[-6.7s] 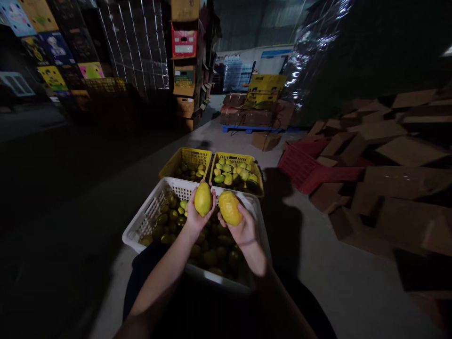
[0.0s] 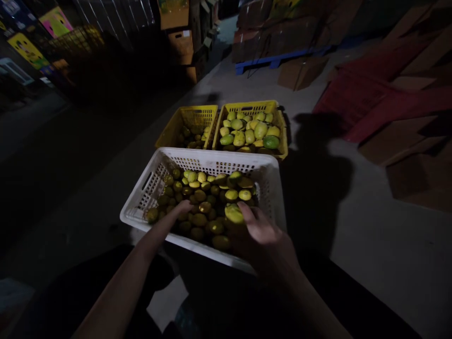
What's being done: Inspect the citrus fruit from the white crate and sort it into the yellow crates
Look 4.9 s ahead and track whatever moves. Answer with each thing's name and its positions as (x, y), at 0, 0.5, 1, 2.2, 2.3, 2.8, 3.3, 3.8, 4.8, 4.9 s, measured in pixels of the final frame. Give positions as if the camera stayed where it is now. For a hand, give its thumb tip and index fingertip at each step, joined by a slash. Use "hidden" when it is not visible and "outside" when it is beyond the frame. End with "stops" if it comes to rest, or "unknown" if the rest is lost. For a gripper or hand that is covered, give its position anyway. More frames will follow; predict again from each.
large bumpy greenish lemon: (234, 213) (259, 214) (248, 208) (220, 180) (220, 180) (224, 181) (226, 184) (224, 189) (227, 178) (231, 180)
bumpy yellow lemon: hidden hidden hidden (192, 168) (191, 170) (192, 171) (192, 175) (192, 178) (185, 168) (185, 168)
right hand: (240, 231)/(236, 204) (269, 229)/(256, 205) (261, 219)/(251, 199) (229, 162)/(213, 167) (228, 164)/(217, 167) (234, 165)/(223, 168) (238, 163)/(225, 168) (235, 166)/(223, 170) (234, 167)/(232, 163) (236, 166)/(230, 164)

